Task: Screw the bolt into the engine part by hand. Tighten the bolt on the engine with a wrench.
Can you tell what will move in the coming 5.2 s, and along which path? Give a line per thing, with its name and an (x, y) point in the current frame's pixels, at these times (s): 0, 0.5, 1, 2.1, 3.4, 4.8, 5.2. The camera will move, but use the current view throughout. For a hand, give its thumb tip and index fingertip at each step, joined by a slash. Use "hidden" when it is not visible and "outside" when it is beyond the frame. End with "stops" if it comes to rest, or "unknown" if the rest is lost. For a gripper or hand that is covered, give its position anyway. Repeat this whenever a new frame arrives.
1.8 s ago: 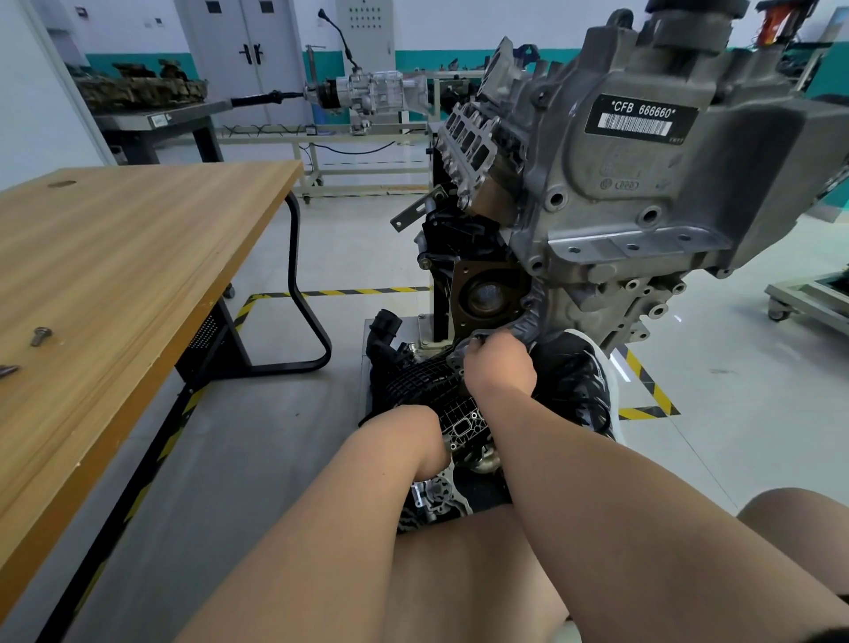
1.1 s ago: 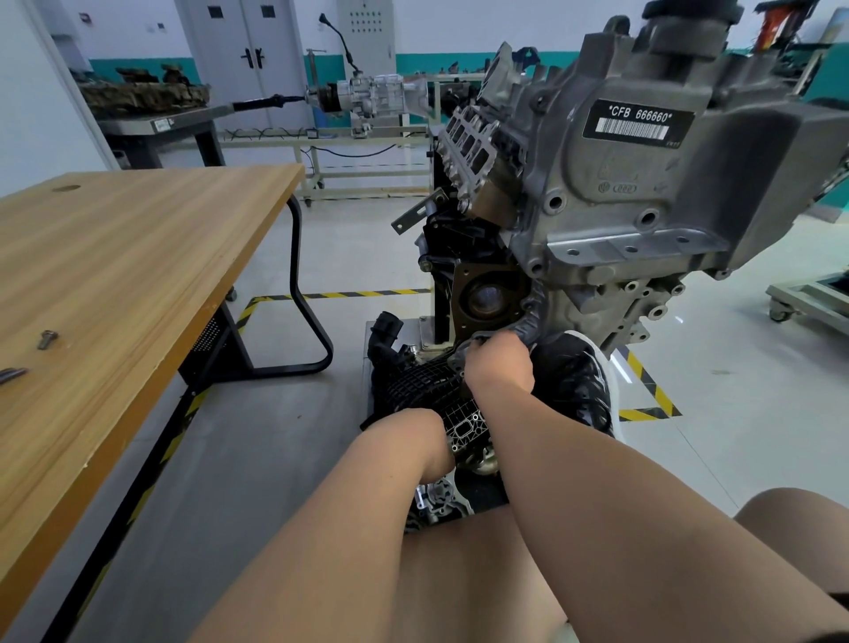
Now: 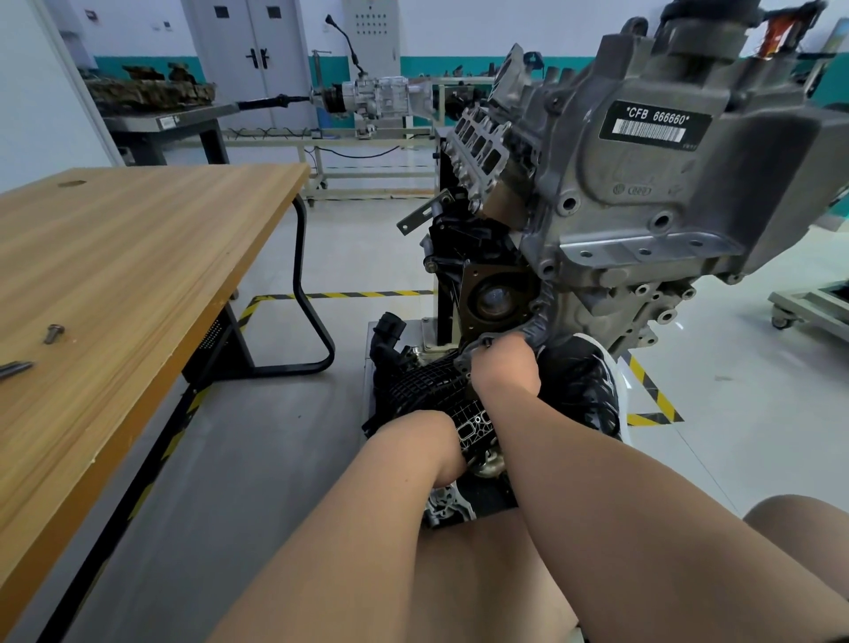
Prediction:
left hand: (441, 460)/(433, 465) (447, 459)/(434, 464) (451, 458)/(435, 458) (5, 396)/outside outside unknown
right hand: (484, 348)/(503, 351) (491, 335)/(495, 356) (484, 343)/(493, 357) (485, 338)/(498, 360) outside/(31, 300) unknown

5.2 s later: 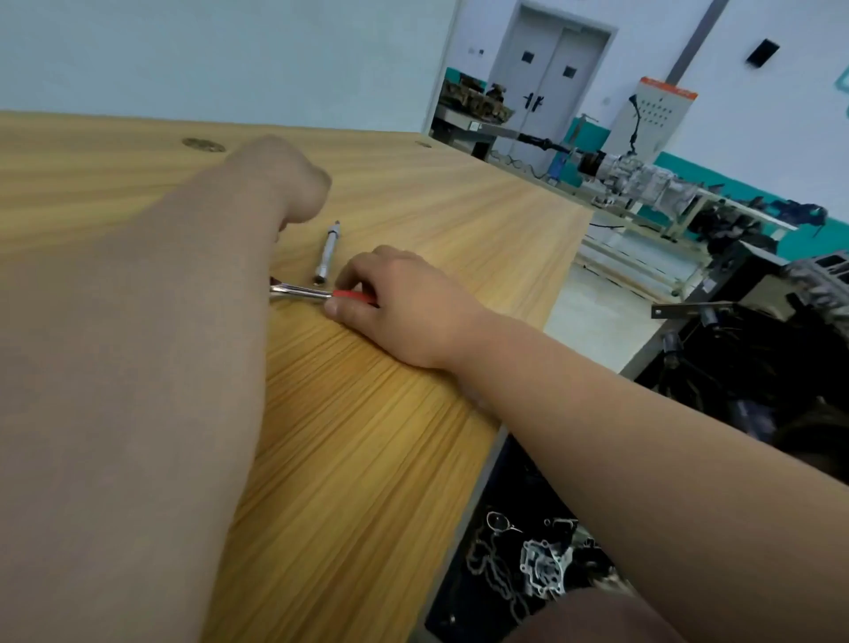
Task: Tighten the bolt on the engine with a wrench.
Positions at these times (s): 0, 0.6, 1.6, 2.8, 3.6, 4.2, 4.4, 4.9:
red-handled ratchet wrench: (329, 294) (788, 421) outside outside (818, 568) (805, 511) (839, 539) outside
metal socket extension bar: (326, 252) (435, 291) outside outside (731, 486) hidden hidden hidden
left hand: (319, 184)/(303, 219) (409, 254)/(405, 277) outside outside (816, 467)/(836, 496) (770, 430)/(778, 475) (766, 449)/(767, 496) (814, 558)/(827, 581)
right hand: (320, 310)/(335, 289) (715, 327)/(692, 340) outside outside (808, 571)/(807, 554) (805, 544)/(791, 541) (847, 554)/(847, 539) outside

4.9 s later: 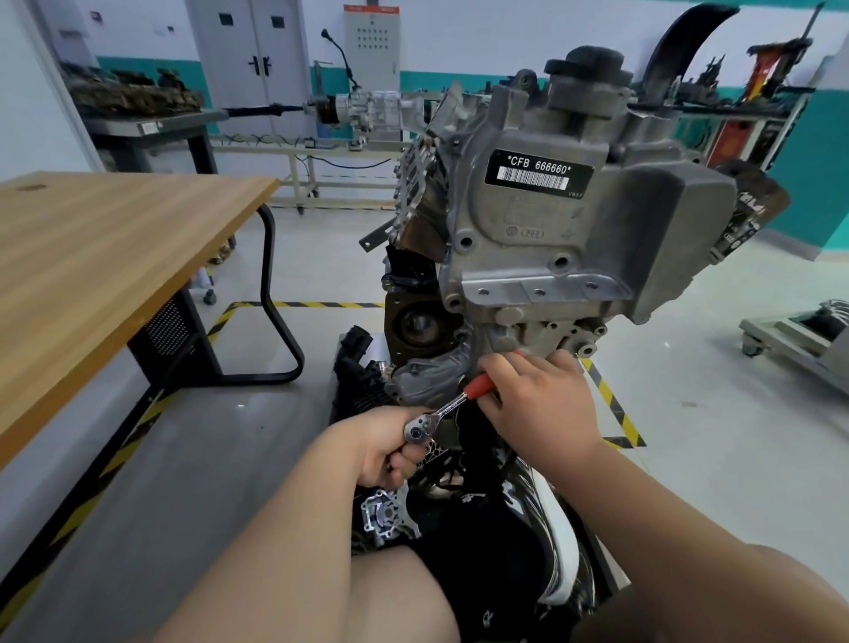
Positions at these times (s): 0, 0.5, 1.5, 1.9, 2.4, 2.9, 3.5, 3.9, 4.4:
red-handled ratchet wrench: (458, 400) (489, 401) (478, 438) (473, 441) (468, 442) (481, 465) (479, 450) (490, 456) (477, 437)
metal socket extension bar: hidden (402, 385) (415, 399) (419, 400) (415, 401) (415, 402) (416, 405) (421, 418) (422, 423)
left hand: (434, 418)/(415, 443) (417, 383)/(438, 421) (419, 405)/(424, 439) (421, 406)/(426, 440) (418, 406)/(422, 439) (422, 402)/(419, 439) (421, 404)/(423, 433) (422, 401)/(428, 430) (422, 403)/(432, 431)
right hand: (486, 387)/(492, 373) (423, 402)/(405, 424) (423, 449)/(404, 446) (420, 450)/(404, 443) (418, 451)/(405, 446) (426, 449)/(405, 460) (421, 446)/(400, 463) (434, 468)/(419, 441) (421, 456)/(424, 435)

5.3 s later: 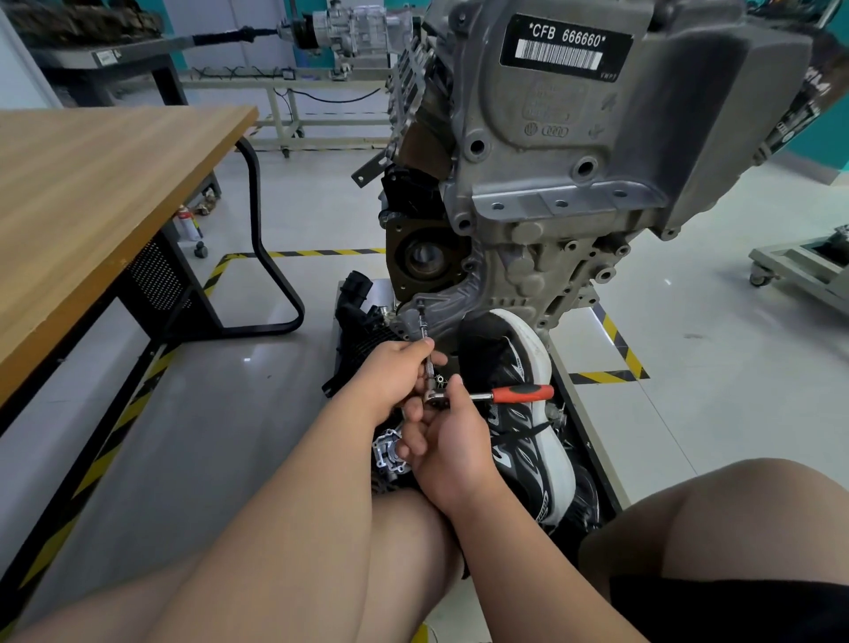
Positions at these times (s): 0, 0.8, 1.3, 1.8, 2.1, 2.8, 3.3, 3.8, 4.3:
red-handled ratchet wrench: (496, 395) (496, 394) (498, 390) (498, 353) (513, 375) (504, 381) (465, 339) (460, 345) (388, 369)
metal socket extension bar: (428, 358) (428, 358) (428, 352) (430, 340) (438, 350) (432, 356) (424, 338) (434, 348) (428, 334)
right hand: (444, 377)/(409, 384) (439, 378)/(414, 390) (444, 371)/(418, 377) (437, 358)/(415, 365) (456, 357)/(428, 362) (450, 359)/(415, 367) (419, 361)/(409, 361) (434, 372)/(434, 361) (414, 380)/(428, 357)

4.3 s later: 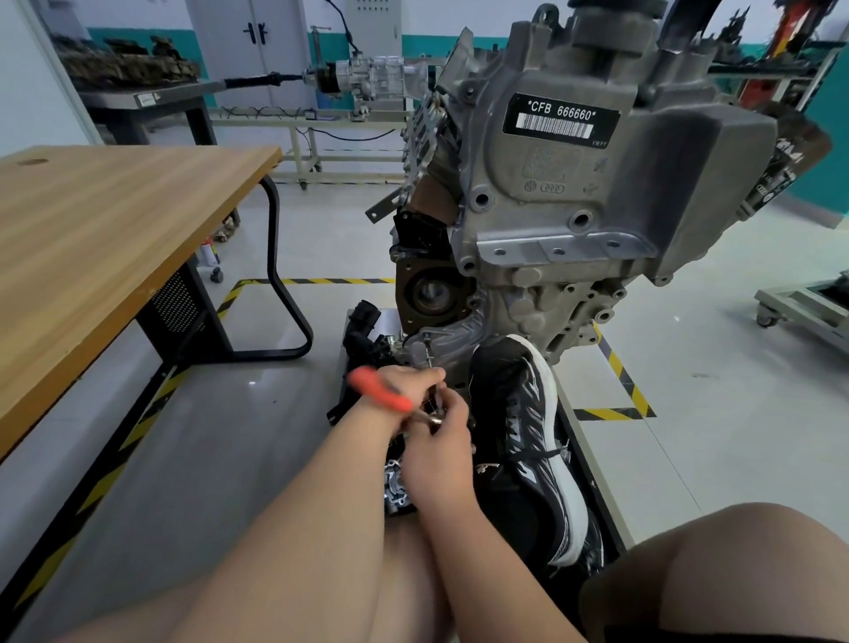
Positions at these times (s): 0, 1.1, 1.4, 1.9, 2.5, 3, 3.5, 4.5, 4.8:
red-handled ratchet wrench: (393, 399) (429, 389) (500, 409) (400, 394) (487, 396) (470, 395) (471, 382) (436, 398) (486, 398)
metal socket extension bar: (432, 367) (431, 373) (431, 375) (432, 365) (430, 378) (428, 385) (434, 381) (429, 360) (432, 381)
right hand: (418, 412)/(432, 389) (423, 413)/(429, 399) (432, 400)/(417, 406) (416, 410)/(427, 395) (426, 398)/(421, 404) (413, 407)/(405, 413) (418, 402)/(415, 386) (412, 409)/(415, 387) (421, 403)/(416, 389)

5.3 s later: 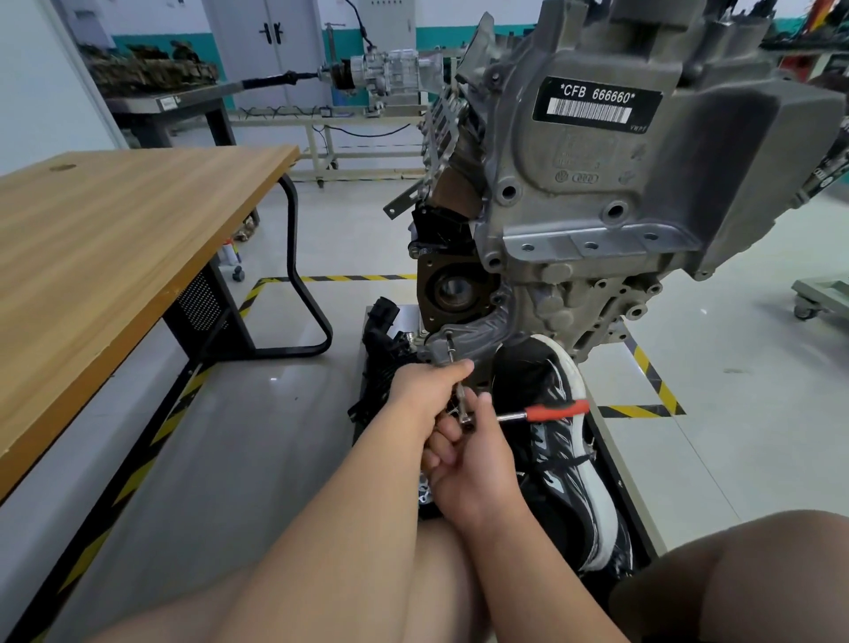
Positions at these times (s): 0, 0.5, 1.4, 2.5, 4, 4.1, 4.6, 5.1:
red-handled ratchet wrench: (529, 414) (514, 395) (530, 417) (521, 411) (481, 382) (494, 385) (513, 388) (788, 274)
metal socket extension bar: (459, 382) (452, 377) (457, 380) (452, 381) (456, 381) (456, 381) (472, 395) hidden
handful of steel bolts: hidden hidden hidden hidden hidden hidden (436, 385) (521, 402)
left hand: (468, 359)/(463, 391) (456, 361)/(465, 380) (454, 357)/(466, 382) (453, 357)/(452, 380) (458, 359)/(462, 384) (455, 359)/(464, 385) (434, 356)/(455, 364) (522, 364)/(549, 367)
right hand: (458, 391)/(435, 395) (450, 392)/(437, 390) (460, 395)/(442, 405) (456, 391)/(434, 405) (442, 404)/(438, 403) (445, 400)/(443, 412) (471, 417)/(463, 427) (706, 316)/(678, 365)

